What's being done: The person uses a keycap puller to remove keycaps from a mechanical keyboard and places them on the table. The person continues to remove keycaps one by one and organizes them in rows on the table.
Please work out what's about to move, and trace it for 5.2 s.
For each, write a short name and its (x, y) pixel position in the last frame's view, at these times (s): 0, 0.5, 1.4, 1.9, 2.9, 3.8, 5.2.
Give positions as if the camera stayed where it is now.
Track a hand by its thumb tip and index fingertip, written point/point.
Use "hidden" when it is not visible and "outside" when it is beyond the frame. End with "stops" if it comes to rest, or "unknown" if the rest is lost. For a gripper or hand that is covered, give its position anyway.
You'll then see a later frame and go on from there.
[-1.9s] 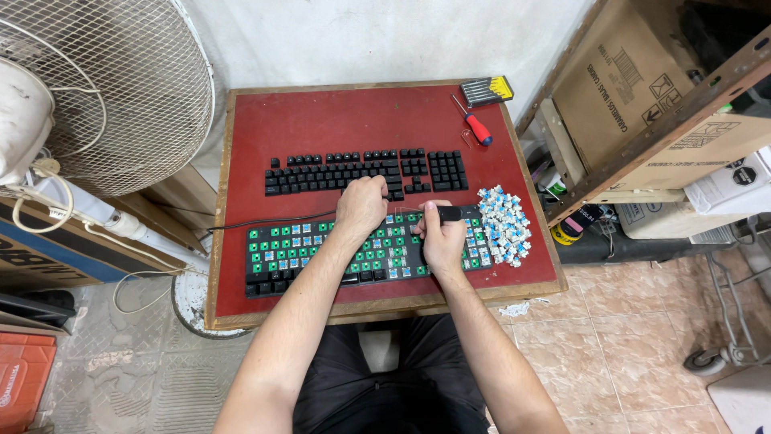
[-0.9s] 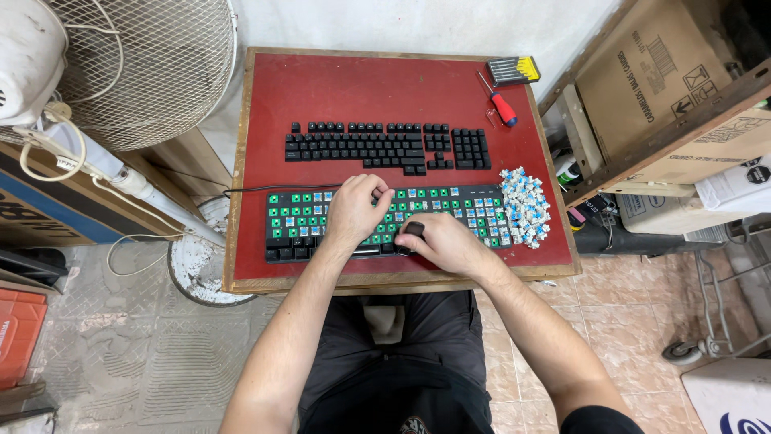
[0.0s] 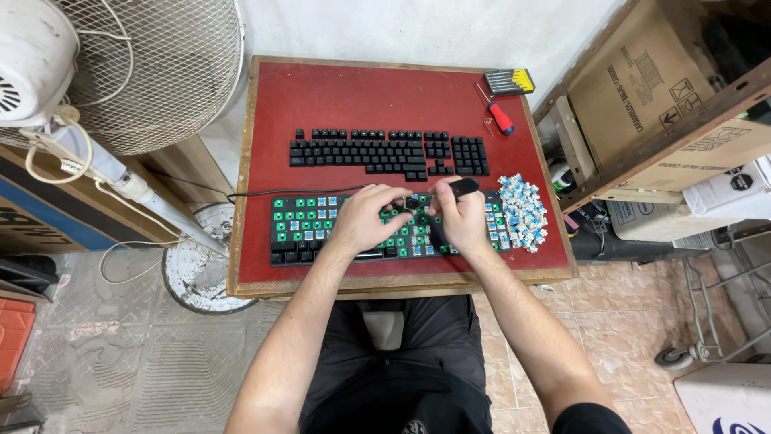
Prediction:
black keycap puller: (461, 188) (463, 179) (429, 198) (420, 196) (468, 186) (466, 188) (567, 179)
small black keycap: (411, 203) (408, 198) (387, 195) (391, 189) (399, 178) (410, 176) (410, 176)
blue and white key switch: hidden hidden (396, 190) (404, 189) (441, 179) (435, 187) (529, 181)
left hand: (409, 216)/(409, 195) (403, 207)/(402, 196) (393, 197)/(393, 187) (398, 201)/(405, 191) (395, 187)/(395, 184) (397, 185)/(395, 182) (422, 202)/(415, 204)
right hand: (439, 181)/(430, 194) (452, 169)/(432, 186) (401, 196)/(403, 186) (399, 199)/(404, 187) (445, 180)/(446, 175) (442, 182)/(439, 178) (550, 180)/(528, 179)

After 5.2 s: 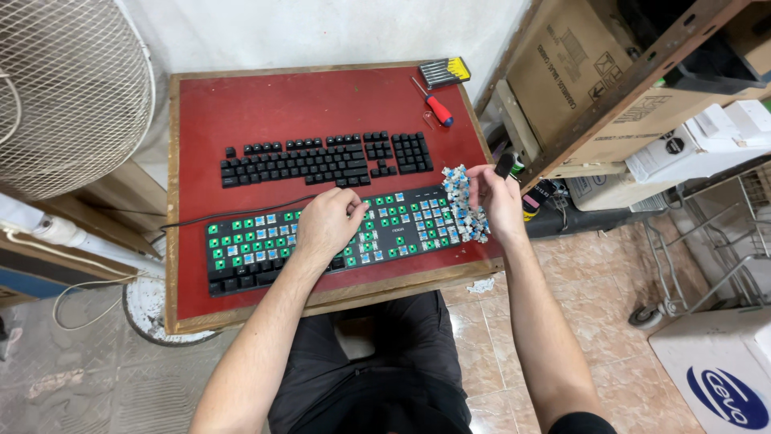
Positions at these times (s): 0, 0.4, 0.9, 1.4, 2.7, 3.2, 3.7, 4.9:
black keycap puller: (504, 166) (390, 203) (341, 251) (377, 221) (344, 200) (347, 207) (338, 216) (384, 190)
small black keycap: (339, 263) (339, 263) (341, 255) (344, 247) (326, 210) (315, 210) hidden (327, 186)
left hand: (363, 209)/(357, 211) (326, 212)/(320, 216) (324, 214)/(317, 220) (324, 218)/(319, 222) (320, 220)/(320, 205) (318, 216)/(317, 201) (320, 225)/(327, 212) (327, 192)/(328, 190)
right hand: (487, 169)/(467, 171) (364, 216)/(364, 216) (322, 269)/(329, 260) (350, 225)/(354, 237) (326, 208)/(330, 198) (323, 217)/(325, 203) (318, 223)/(322, 213) (366, 183)/(361, 196)

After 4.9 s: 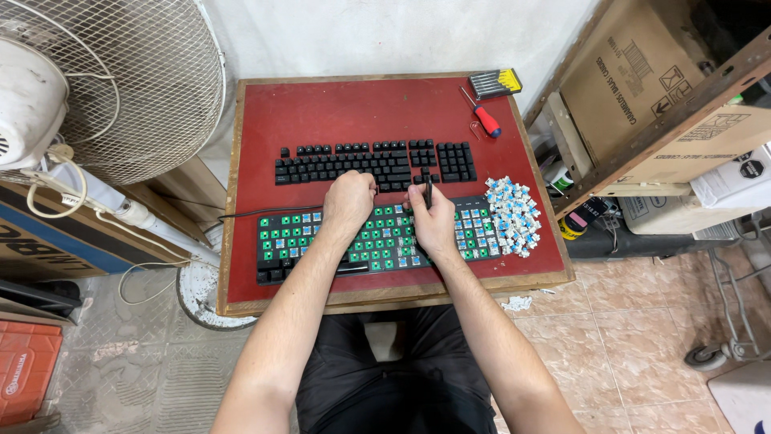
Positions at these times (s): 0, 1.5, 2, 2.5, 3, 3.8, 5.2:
black keycap puller: (429, 193) (530, 207) (461, 190) (356, 227) (353, 233) (406, 196) (569, 189)
small black keycap: hidden hidden hidden (340, 255) (340, 255) (349, 228) hidden
left hand: (373, 193)/(374, 191) (398, 209)/(399, 207) (348, 205)/(348, 202) (324, 221)/(328, 218) (328, 225)/(329, 223) (352, 242)/(348, 215) (440, 209)/(442, 195)
right hand: (412, 185)/(407, 198) (509, 202)/(515, 200) (437, 200)/(432, 200) (342, 238)/(341, 236) (337, 244)/(341, 245) (384, 197)/(372, 208) (552, 189)/(539, 205)

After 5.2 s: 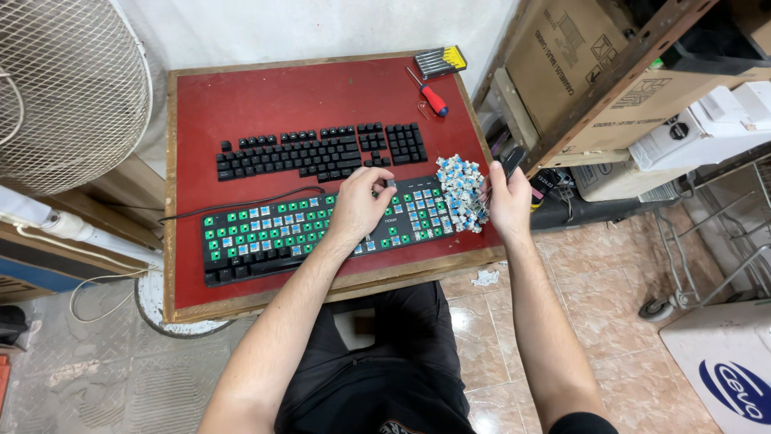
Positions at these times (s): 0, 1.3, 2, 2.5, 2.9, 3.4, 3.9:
black keycap puller: (512, 162) (373, 177) (362, 168) (356, 172) stops
small black keycap: hidden (310, 182) (293, 184) (288, 190) (281, 185) (290, 177) (285, 177)
left hand: (391, 191)/(391, 177) (307, 185)/(313, 182) (283, 179)/(291, 177) (282, 189)/(292, 188) (277, 190)/(285, 190) (277, 182)/(291, 182) (273, 184)/(284, 180)
right hand: (496, 163)/(485, 180) (372, 184)/(364, 201) (354, 176)/(342, 184) (348, 180)/(338, 190) stops

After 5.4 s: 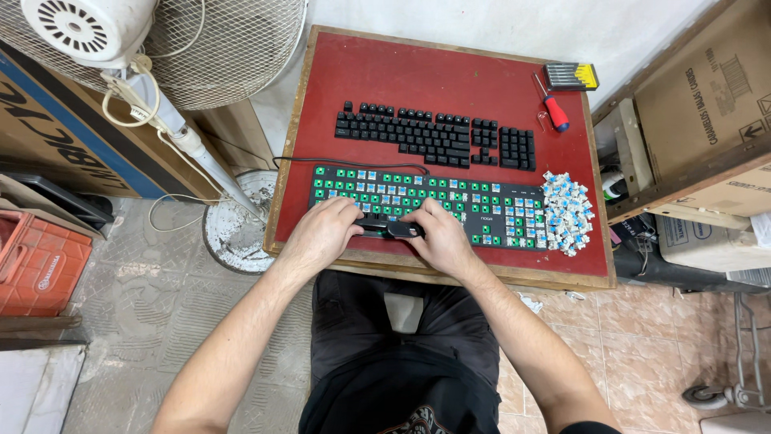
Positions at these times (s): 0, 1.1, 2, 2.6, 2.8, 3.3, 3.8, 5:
black keycap puller: (405, 229) (476, 181) (494, 191) (588, 193) (581, 183) (420, 187) (391, 201) (427, 167)
black spacebar keycap: (371, 227) (406, 155) (390, 160) (395, 158) stops
blue and white key switch: hidden (452, 176) (472, 182) (570, 198) hidden hidden hidden hidden
left hand: (361, 230)/(358, 217) (389, 160)/(388, 148) (374, 162)/(373, 151) (391, 161)/(390, 154) (374, 161)/(374, 155) (357, 168)/(358, 165) (361, 175)/(360, 174) (374, 197)/(371, 183)
right hand: (401, 234)/(403, 220) (447, 181)/(452, 178) (468, 188)/(471, 181) (568, 199)/(579, 194) (569, 186)/(573, 180) (407, 192)/(402, 196) (374, 212)/(377, 209) (408, 167)/(398, 172)

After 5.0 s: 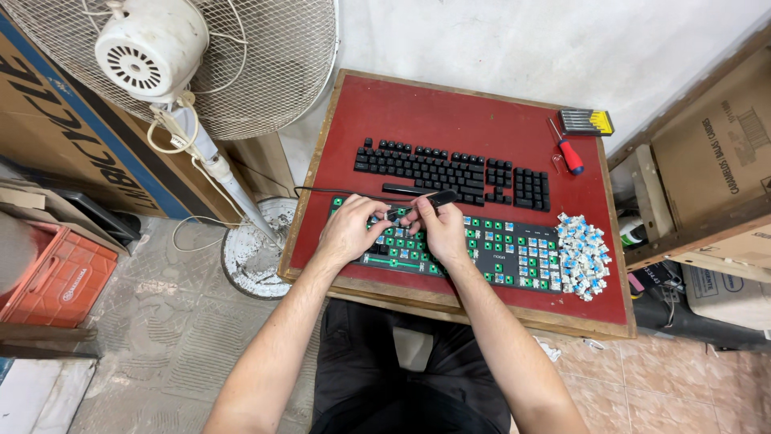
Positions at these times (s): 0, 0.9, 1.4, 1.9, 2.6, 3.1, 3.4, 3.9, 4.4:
black keycap puller: (440, 199) (409, 205) (409, 208) (462, 174) (467, 181) (469, 180) (468, 182) (467, 181) (457, 183)
small black keycap: (394, 215) (390, 219) (387, 219) (387, 185) (402, 173) hidden hidden hidden hidden
left hand: (387, 225)/(385, 212) (387, 224)/(388, 214) (387, 225)/(391, 208) (387, 194)/(390, 181) (399, 181)/(404, 172) (392, 179)/(401, 176) (395, 182)/(404, 181) (401, 191)/(408, 176) (404, 191)/(408, 173)
right hand: (421, 198)/(412, 203) (393, 222)/(396, 212) (390, 227)/(393, 212) (443, 185)/(449, 183) (447, 191)/(452, 189) (447, 191)/(452, 189) (448, 191)/(452, 190) (447, 191)/(451, 189) (439, 195)/(445, 190)

